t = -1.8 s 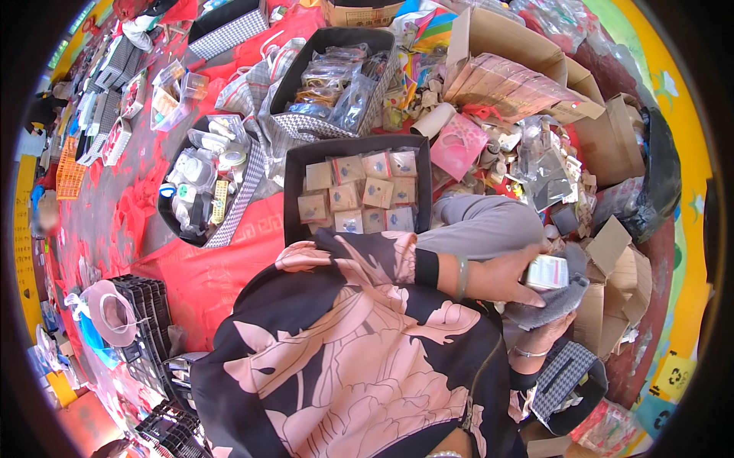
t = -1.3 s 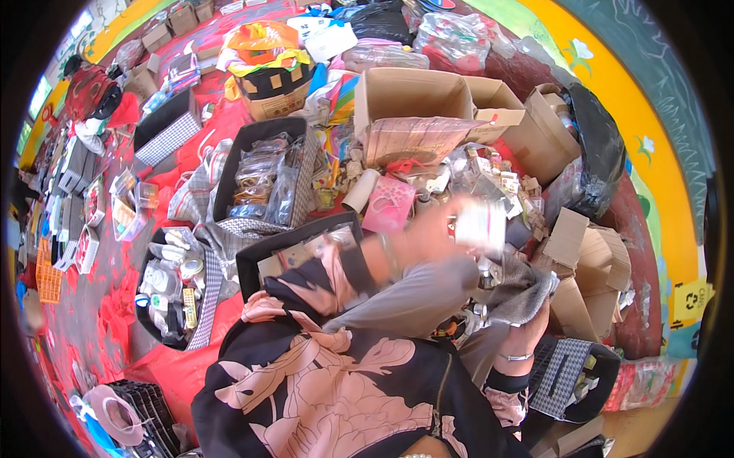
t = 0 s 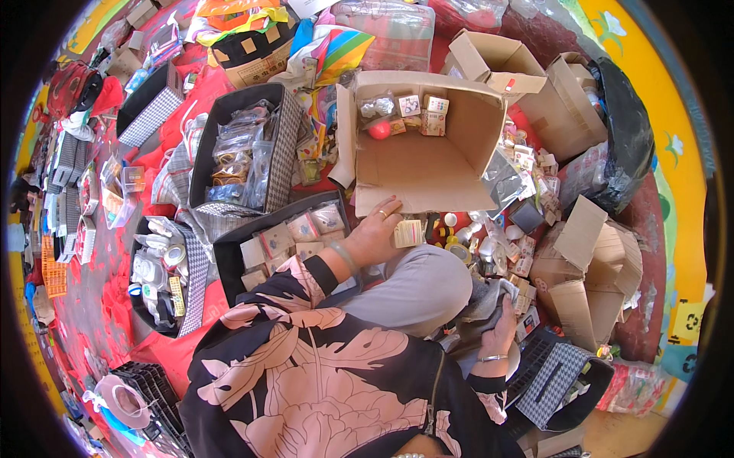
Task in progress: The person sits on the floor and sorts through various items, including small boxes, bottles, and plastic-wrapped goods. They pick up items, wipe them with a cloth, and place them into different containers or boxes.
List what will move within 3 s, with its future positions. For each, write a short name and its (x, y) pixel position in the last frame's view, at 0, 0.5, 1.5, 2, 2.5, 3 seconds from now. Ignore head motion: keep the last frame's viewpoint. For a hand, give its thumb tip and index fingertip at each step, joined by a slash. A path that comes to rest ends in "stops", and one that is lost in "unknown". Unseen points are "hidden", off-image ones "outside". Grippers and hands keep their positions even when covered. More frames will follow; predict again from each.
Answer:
small white product box: (408, 234) (404, 205) (441, 226) (378, 224) (355, 201) (388, 81)
grey wiping cloth: (486, 303) (485, 300) (475, 219) (481, 189) (467, 143) (458, 203)
large cardboard box with pink printed flap: (424, 142) (425, 127) (437, 125) (441, 102) (438, 70) (437, 109)
left hand: (408, 243)/(404, 213) (408, 222)/(395, 189) (445, 239)/(437, 210) (382, 233)/(374, 210) (360, 207)/(344, 189) (396, 92)/(377, 63)
right hand: (510, 294)/(500, 288) (512, 292)/(502, 284) (476, 185)/(471, 185) (497, 156)/(491, 155) (485, 110)/(475, 112) (470, 168)/(465, 165)

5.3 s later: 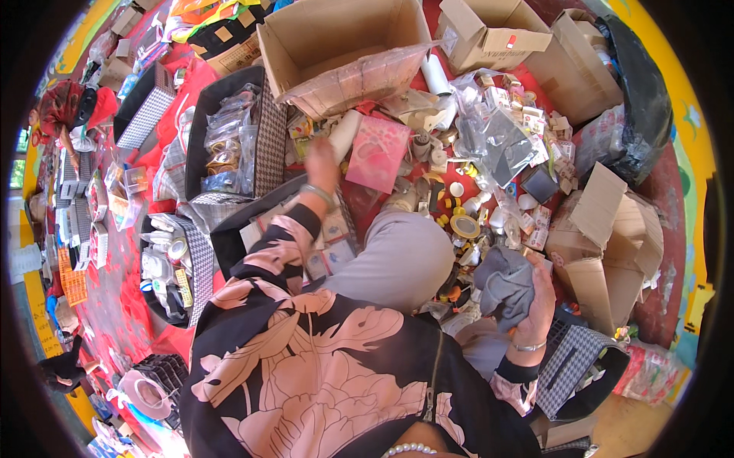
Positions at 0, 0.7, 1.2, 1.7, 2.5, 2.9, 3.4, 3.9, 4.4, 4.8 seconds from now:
grey wiping cloth: (505, 285) (510, 304) (510, 303) (526, 288) outside outside (311, 402) outside outside (535, 390)
flat pink box: (377, 153) (378, 149) (394, 137) (552, 198) outside outside (321, 432) outside hidden hidden
left hand: (336, 151)/(325, 146) (391, 168)/(367, 146) (380, 162)/(371, 150) (486, 173)/(499, 156) (525, 223)/(521, 217) (521, 210)/(515, 207) (506, 209)/(498, 207) (504, 216)/(498, 211) (524, 191)/(511, 180) (474, 244)/(472, 242)
right hand: (537, 270)/(529, 257) (541, 292)/(533, 282) (541, 292)/(535, 281) (547, 284)/(542, 259) outside outside (312, 429)/(310, 422) outside outside (573, 397)/(561, 398)

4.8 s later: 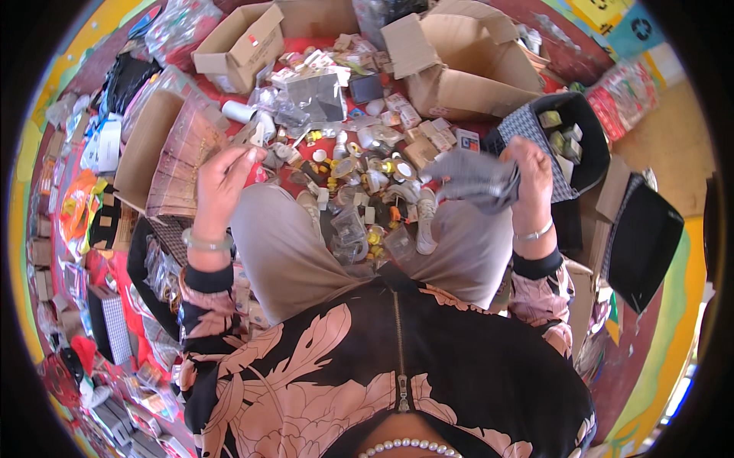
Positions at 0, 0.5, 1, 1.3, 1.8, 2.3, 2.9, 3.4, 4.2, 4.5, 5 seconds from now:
grey wiping cloth: (475, 180) (460, 145) (450, 146) (441, 145) (443, 147) (427, 152) (420, 149) (420, 149) (451, 162) (470, 162) (470, 153)
flat yellow plastic-wrapped package with grey back: (314, 98) (314, 98) (314, 98) (314, 98) (314, 98) (314, 98) (326, 105) (329, 127) (417, 94) (432, 97) (425, 97)
left hand: (250, 158)/(256, 158) (253, 144)/(266, 143) (200, 222)/(231, 188) (129, 215)/(150, 183) (160, 216)/(177, 173) (311, 108)/(306, 108) (310, 91)/(305, 77) (314, 123)/(313, 118) (383, 128)/(385, 111) (367, 96)/(370, 89) (376, 106)/(382, 96)
right hand: (514, 142)/(509, 156) (481, 110)/(476, 111) (470, 113)/(461, 114) (458, 111)/(452, 112) (461, 113)/(454, 116) (451, 119)/(442, 124) (442, 122)/(436, 127) (439, 122)/(430, 124) (452, 116)/(441, 109) (465, 123)/(457, 112) (459, 117)/(458, 110)

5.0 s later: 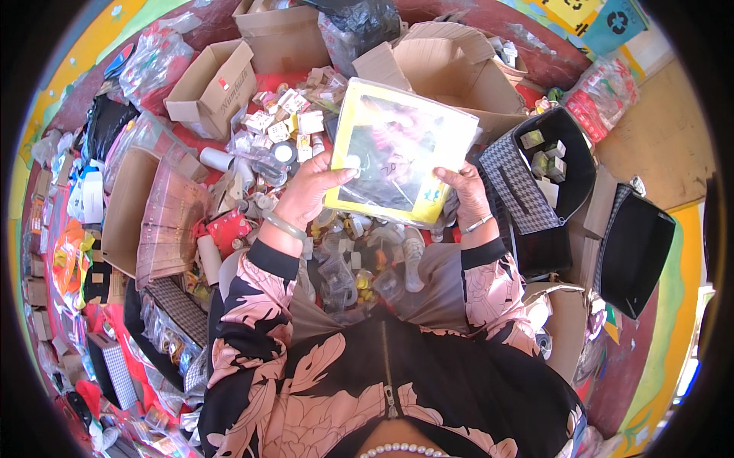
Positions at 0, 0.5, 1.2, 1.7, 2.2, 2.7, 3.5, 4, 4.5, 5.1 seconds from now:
grey wiping cloth: (450, 208) (456, 214) (428, 174) (408, 183) (475, 311) (535, 439) (436, 425) (541, 453) (565, 406) (410, 278)
flat yellow plastic-wrapped package with grey back: (400, 152) (402, 168) (384, 208) (388, 203) (464, 239) (585, 430) (459, 432) (502, 447) outside hidden
left hand: (351, 172)/(355, 158) (361, 187)/(365, 166) (331, 189)/(350, 184) (342, 193)/(353, 179) (375, 197)/(385, 188) (353, 157)/(356, 163) (355, 178)/(352, 182) (359, 187)/(356, 189) (336, 168)/(332, 173) (241, 164)/(242, 168)
right hand: (437, 172)/(435, 162) (438, 192)/(437, 176) (429, 216)/(410, 194) (433, 211)/(428, 192) (463, 261)/(450, 249) (566, 451)/(568, 443) (458, 432)/(454, 431) outside (584, 409)/(586, 405) (417, 245)/(406, 242)

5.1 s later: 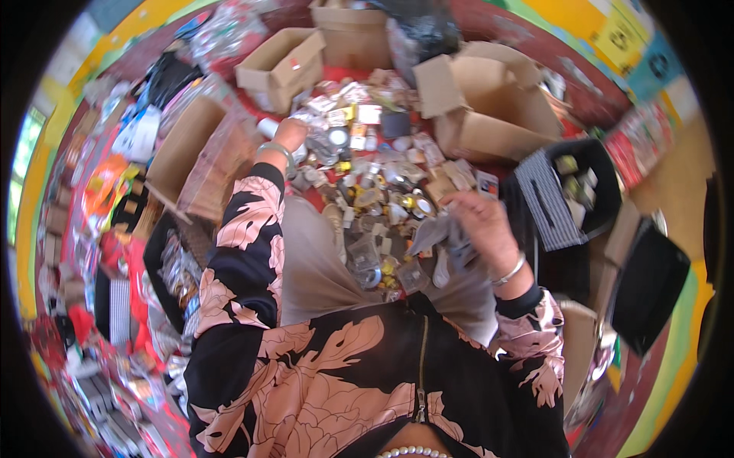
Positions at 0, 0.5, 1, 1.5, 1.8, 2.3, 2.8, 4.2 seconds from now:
grey wiping cloth: (442, 238) (425, 241) (426, 184) (432, 171) (428, 172) (432, 165) (435, 166) (494, 171)
dark grey product box with red logo: (395, 124) (395, 124) (400, 116) (403, 128) (395, 136) (397, 135) (399, 129) (422, 112)
left hand: (307, 129)/(307, 133) (323, 126)/(317, 130) (391, 137)/(385, 122) (386, 165)/(387, 153) (378, 146)/(370, 153) (386, 137)/(384, 152) (386, 134)/(389, 145) (349, 118)/(389, 110)
right hand: (453, 208)/(444, 205) (399, 215)/(396, 214) (435, 181)/(431, 177) (437, 172)/(432, 167) (434, 173)/(430, 169) (438, 166)/(432, 163) (446, 157)/(439, 160) (526, 155)/(515, 145)

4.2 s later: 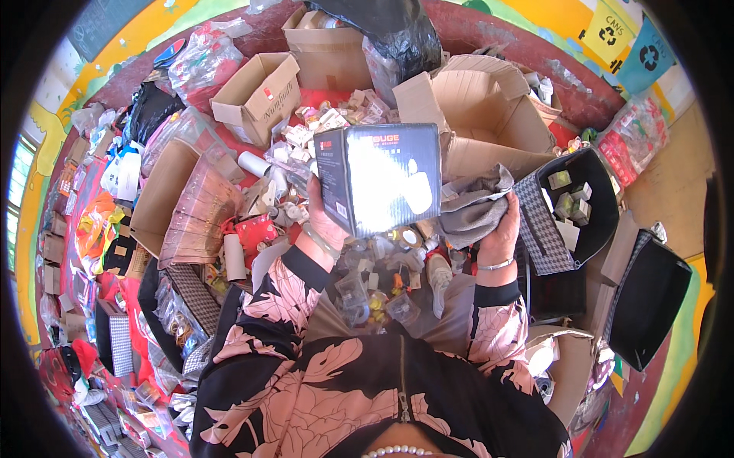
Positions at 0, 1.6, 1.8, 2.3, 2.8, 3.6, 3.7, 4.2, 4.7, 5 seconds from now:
grey wiping cloth: (474, 210) (438, 263) (445, 259) (413, 190) (418, 187) (386, 177) (381, 180) (431, 187) (405, 172) (433, 206)
dark grey product box with red logo: (378, 177) (415, 203) (416, 208) (383, 202) (409, 238) (367, 208) (364, 207) (391, 207) (385, 198) (389, 204)
left hand: (305, 176)/(351, 158) (390, 247)/(385, 175) (391, 247)/(381, 175) (387, 236)/(365, 174) (392, 270)/(390, 198) (376, 211)/(359, 183) (369, 204)/(355, 184) (380, 214)/(366, 186) (358, 200)/(376, 195) (360, 207)/(377, 198)
right hand: (509, 189)/(497, 177) (454, 194)/(439, 185) (468, 187)/(454, 182) (429, 214)/(416, 190) (437, 186)/(432, 188) (387, 210)/(390, 177) (376, 223)/(376, 187) (445, 181)/(449, 173) (433, 184)/(424, 162) (441, 177)/(420, 174)

